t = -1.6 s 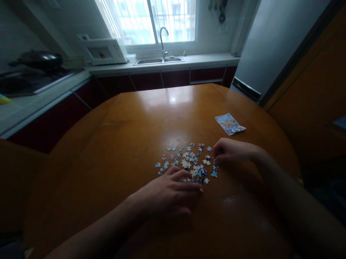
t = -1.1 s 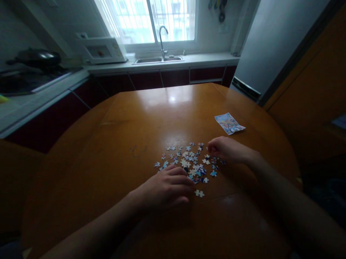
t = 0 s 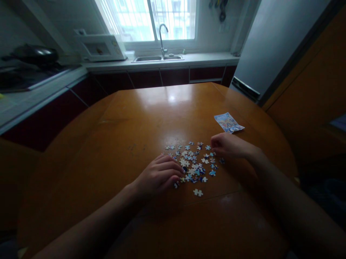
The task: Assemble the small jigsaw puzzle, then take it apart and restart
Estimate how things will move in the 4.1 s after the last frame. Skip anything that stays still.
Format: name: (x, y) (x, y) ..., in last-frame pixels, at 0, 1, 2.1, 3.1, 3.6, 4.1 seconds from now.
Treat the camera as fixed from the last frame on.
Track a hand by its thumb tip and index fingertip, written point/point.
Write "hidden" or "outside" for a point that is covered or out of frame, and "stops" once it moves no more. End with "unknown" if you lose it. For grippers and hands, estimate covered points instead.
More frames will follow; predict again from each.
pile of jigsaw pieces: (192, 165) (187, 166) (183, 164) (192, 165) stops
left hand: (178, 178)/(183, 179) (164, 157)/(168, 164) (197, 205)/(198, 204) (178, 168)/(180, 170) (184, 175)/(190, 169) (182, 168)/(187, 165)
right hand: (215, 151)/(215, 152) (207, 161)/(206, 163) (200, 174)/(200, 173) (226, 150)/(225, 148) (199, 170)/(197, 170) (209, 173)/(209, 175)

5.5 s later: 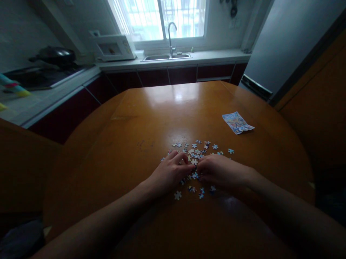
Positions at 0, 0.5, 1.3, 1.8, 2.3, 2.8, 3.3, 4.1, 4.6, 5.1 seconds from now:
pile of jigsaw pieces: (195, 167) (196, 168) (198, 168) (199, 168) (198, 169) (198, 169) (201, 161) (201, 161) (200, 164) (201, 168)
left hand: (191, 172)/(196, 170) (190, 172)/(197, 169) (192, 174)/(199, 167) (191, 172)/(198, 165) (189, 167)/(197, 160) (192, 174)/(199, 152) (201, 186)/(210, 167) (201, 187)/(209, 171) (201, 182)/(209, 168) (197, 173)/(200, 159)
right hand: (204, 178)/(203, 181) (206, 168)/(205, 172) (219, 174)/(219, 182) (225, 182)/(222, 190) (212, 154)/(209, 158) (199, 156)/(200, 156) (235, 178)/(230, 176) (222, 170)/(218, 176) (216, 165)/(209, 170) (204, 155)/(201, 156)

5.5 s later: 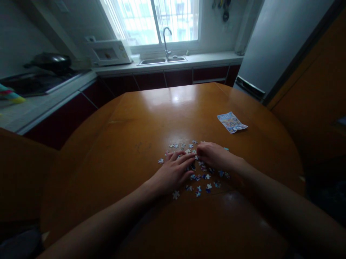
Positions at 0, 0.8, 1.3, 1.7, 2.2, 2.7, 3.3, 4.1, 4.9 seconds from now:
pile of jigsaw pieces: (196, 168) (197, 167) (191, 168) (189, 170) (194, 166) (195, 168) stops
left hand: (192, 172)/(197, 160) (187, 162)/(191, 154) (169, 144)/(174, 143) (162, 142)/(166, 142) (172, 147)/(176, 142) (183, 152)/(188, 143) (171, 149)/(180, 143) (176, 164)/(181, 150) (176, 158)/(185, 149)
right hand: (201, 156)/(199, 158) (210, 143)/(205, 145) (191, 151)/(187, 153) (191, 146)/(190, 151) (213, 140)/(212, 141) (198, 148)/(189, 144) (207, 150)/(199, 144) (214, 158)/(205, 147) (219, 152)/(211, 143)

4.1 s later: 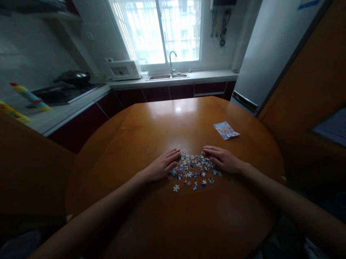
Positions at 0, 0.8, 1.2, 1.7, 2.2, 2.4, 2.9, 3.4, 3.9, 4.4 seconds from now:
left hand: (177, 164)/(182, 153) (178, 159)/(185, 152) (178, 174)/(188, 161) (187, 163)/(197, 156) (183, 143)/(185, 137) (182, 143)/(185, 137) (175, 171)/(175, 167) (176, 173)/(177, 171) (174, 162)/(170, 166) (176, 161)/(172, 161)
right hand: (209, 160)/(202, 151) (214, 155)/(208, 148) (216, 170)/(208, 159) (209, 165)/(200, 158) (200, 140)/(195, 137) (202, 141)/(197, 138) stops

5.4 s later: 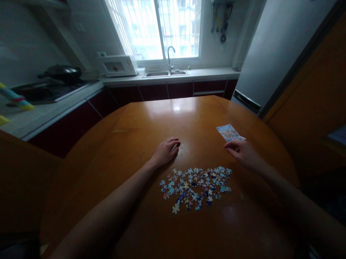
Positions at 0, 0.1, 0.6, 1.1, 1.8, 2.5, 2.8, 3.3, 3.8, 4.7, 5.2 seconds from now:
light blue jigsaw piece: hidden hidden hidden (228, 170) (203, 143) stops
left hand: (178, 147)/(181, 144) (178, 146)/(181, 144) (179, 146)/(181, 144) (179, 146)/(181, 144) (198, 144)/(199, 143) (199, 147)/(204, 146) stops
right hand: (226, 149)/(224, 150) (232, 157)/(228, 158) (230, 168)/(230, 170) (230, 171)/(230, 171) (205, 142)/(203, 142) (206, 143)/(203, 144) (205, 143)/(204, 144) (205, 142)/(204, 144) (206, 142)/(204, 141) (226, 176)/(224, 175) (228, 176)/(225, 173)

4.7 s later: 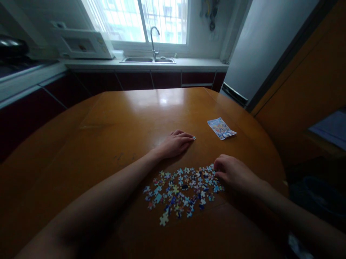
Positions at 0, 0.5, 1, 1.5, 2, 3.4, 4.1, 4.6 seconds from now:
pale jigsaw piece: hidden hidden hidden (208, 169) (197, 132) (192, 137) stops
right hand: (217, 174)/(216, 172) (220, 173)/(217, 171) (216, 171)/(215, 173) (214, 174)/(212, 175) (197, 134)/(199, 135) (194, 140)/(194, 140) (197, 140)/(197, 142) (196, 141)/(195, 143)

